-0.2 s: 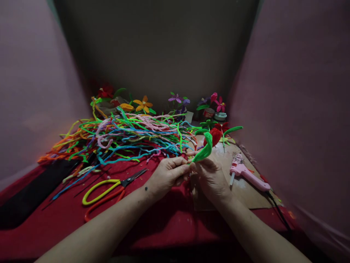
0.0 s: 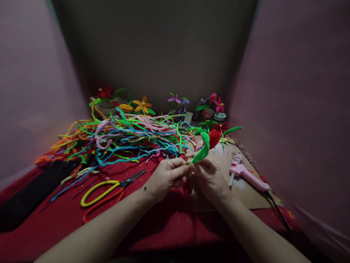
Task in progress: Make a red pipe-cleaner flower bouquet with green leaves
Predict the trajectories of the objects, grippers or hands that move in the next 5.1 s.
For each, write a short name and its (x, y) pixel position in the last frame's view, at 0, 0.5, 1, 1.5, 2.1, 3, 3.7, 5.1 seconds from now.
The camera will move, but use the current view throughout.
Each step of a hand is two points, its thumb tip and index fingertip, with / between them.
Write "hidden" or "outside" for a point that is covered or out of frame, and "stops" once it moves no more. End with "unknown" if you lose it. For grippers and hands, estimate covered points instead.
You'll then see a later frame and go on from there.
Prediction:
red pipe-cleaner tulip with green leaf: (204, 150) (201, 153) (189, 143) (194, 143) (191, 142) (191, 143) (192, 143) (192, 140)
left hand: (192, 166)/(188, 175) (190, 175)/(186, 180) (179, 158)/(179, 165) (186, 161)/(186, 169) (185, 161)/(188, 163) (180, 158)/(179, 165) (185, 162)/(183, 167) (186, 160)/(185, 166)
right hand: (192, 166)/(194, 163) (193, 175)/(194, 167) (179, 153)/(175, 151) (185, 158)/(182, 151) (185, 160)/(180, 159) (181, 158)/(178, 156) (186, 157)/(186, 154) (186, 157)/(180, 161)

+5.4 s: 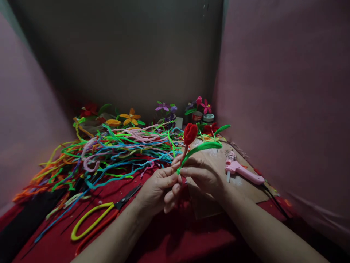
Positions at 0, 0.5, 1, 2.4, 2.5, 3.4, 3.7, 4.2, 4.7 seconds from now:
left hand: (182, 176)/(181, 183) (177, 172)/(179, 176) (178, 170)/(178, 177) (180, 169)/(180, 174) (179, 169)/(179, 176) (177, 171)/(177, 179) (177, 166)/(175, 174) (181, 168)/(181, 177) (177, 167)/(174, 173)
right hand: (181, 172)/(177, 168) (178, 166)/(175, 169) stops

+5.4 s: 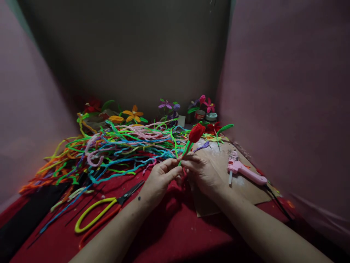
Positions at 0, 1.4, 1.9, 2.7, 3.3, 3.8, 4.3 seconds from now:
left hand: (183, 167)/(185, 168) (180, 164)/(182, 166) (184, 168)/(184, 174) (181, 168)/(182, 172) (179, 168)/(179, 172) (178, 170)/(178, 174) (180, 166)/(180, 171)
right hand: (181, 163)/(179, 162) (180, 165)/(174, 162) (182, 163)/(179, 163) (182, 165)/(180, 169) (182, 166)/(180, 171) (182, 167)/(181, 170) (180, 164)/(177, 167)

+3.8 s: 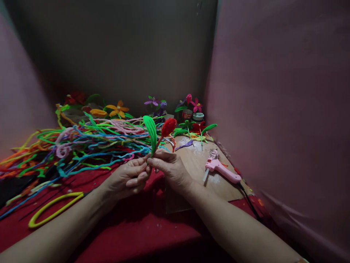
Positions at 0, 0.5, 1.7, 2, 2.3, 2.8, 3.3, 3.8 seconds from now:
red pipe-cleaner tulip with green leaf: (159, 142) (161, 142) (164, 148) (160, 146) (157, 141) (158, 143) (161, 145) (162, 146)
left hand: (149, 165)/(148, 169) (152, 161)/(153, 167) (151, 175)/(151, 166) (152, 167)/(152, 164) stops

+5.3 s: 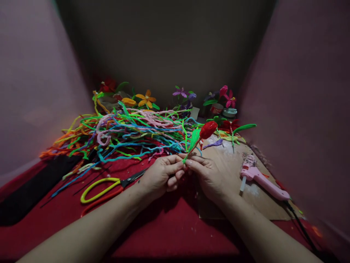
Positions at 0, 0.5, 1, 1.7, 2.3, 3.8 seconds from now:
left hand: (186, 162)/(188, 165) (186, 166)/(188, 169) stops
right hand: (186, 162)/(181, 158) (188, 162)/(185, 159) (187, 162)/(184, 166) (187, 162)/(182, 161) (187, 162)/(183, 165) (188, 163)/(185, 161)

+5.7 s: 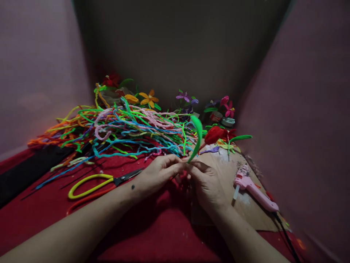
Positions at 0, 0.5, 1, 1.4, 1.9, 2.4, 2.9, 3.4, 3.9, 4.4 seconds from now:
red pipe-cleaner tulip with green leaf: (200, 147) (186, 152) (182, 150) (184, 150) (181, 150) (183, 150) (179, 150) (181, 152) (173, 155) (176, 158)
left hand: (187, 165)/(186, 169) (186, 170)/(180, 172) (186, 171)/(186, 177) (185, 170)/(184, 182) (185, 169)/(178, 176) (185, 169)/(187, 177) (185, 166)/(176, 177) (184, 167)/(184, 172) (183, 168)/(176, 177) (183, 178)/(177, 187)
right hand: (187, 165)/(183, 166) (176, 173)/(175, 177) (179, 181)/(175, 182) (178, 181)/(167, 189) (173, 182)/(168, 182) (179, 180)/(169, 187) (180, 172)/(167, 187) (176, 180)/(165, 191) (176, 178)/(175, 193) (177, 187)/(172, 195)

